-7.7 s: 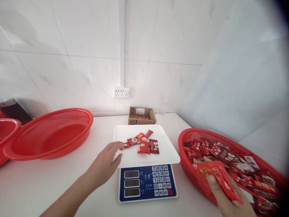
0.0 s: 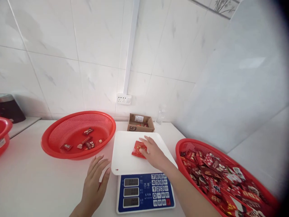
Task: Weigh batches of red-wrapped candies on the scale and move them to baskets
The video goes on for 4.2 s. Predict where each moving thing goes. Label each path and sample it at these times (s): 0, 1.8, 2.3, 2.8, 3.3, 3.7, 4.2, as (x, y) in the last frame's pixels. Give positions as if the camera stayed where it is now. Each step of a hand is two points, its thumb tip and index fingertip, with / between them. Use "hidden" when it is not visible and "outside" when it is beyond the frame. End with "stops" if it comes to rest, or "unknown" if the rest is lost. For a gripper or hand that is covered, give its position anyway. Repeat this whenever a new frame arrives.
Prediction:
large red packet with gold print: (140, 149) (137, 142) stops
red candy packet with white dots: hidden hidden hidden (192, 143) (142, 159) (144, 157) (137, 156)
right hand: (141, 150)/(140, 139) (180, 160)/(179, 151) unknown

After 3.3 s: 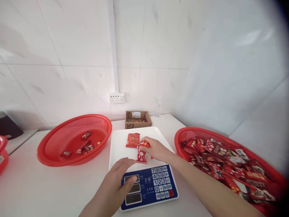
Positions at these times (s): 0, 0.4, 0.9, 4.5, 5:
red candy packet with white dots: (142, 155) (144, 153) (136, 152) (137, 149) (137, 149)
left hand: (133, 174)/(136, 162) (156, 182)/(153, 161) (148, 175)/(143, 158) unknown
right hand: (140, 147)/(140, 144) (147, 148)/(144, 143) (146, 147)/(143, 138) (195, 167)/(191, 166) (192, 166)/(190, 167)

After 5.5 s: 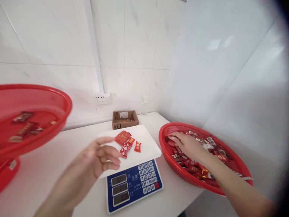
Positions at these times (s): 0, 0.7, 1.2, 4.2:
red candy packet with white dots: (126, 149) (126, 149) (125, 155) (122, 151)
small red and white candy: (169, 139) (135, 156) (134, 151) (128, 145)
right hand: (171, 138)/(167, 139) (134, 159)/(133, 158) (134, 155)/(131, 154) (178, 129)/(173, 122)

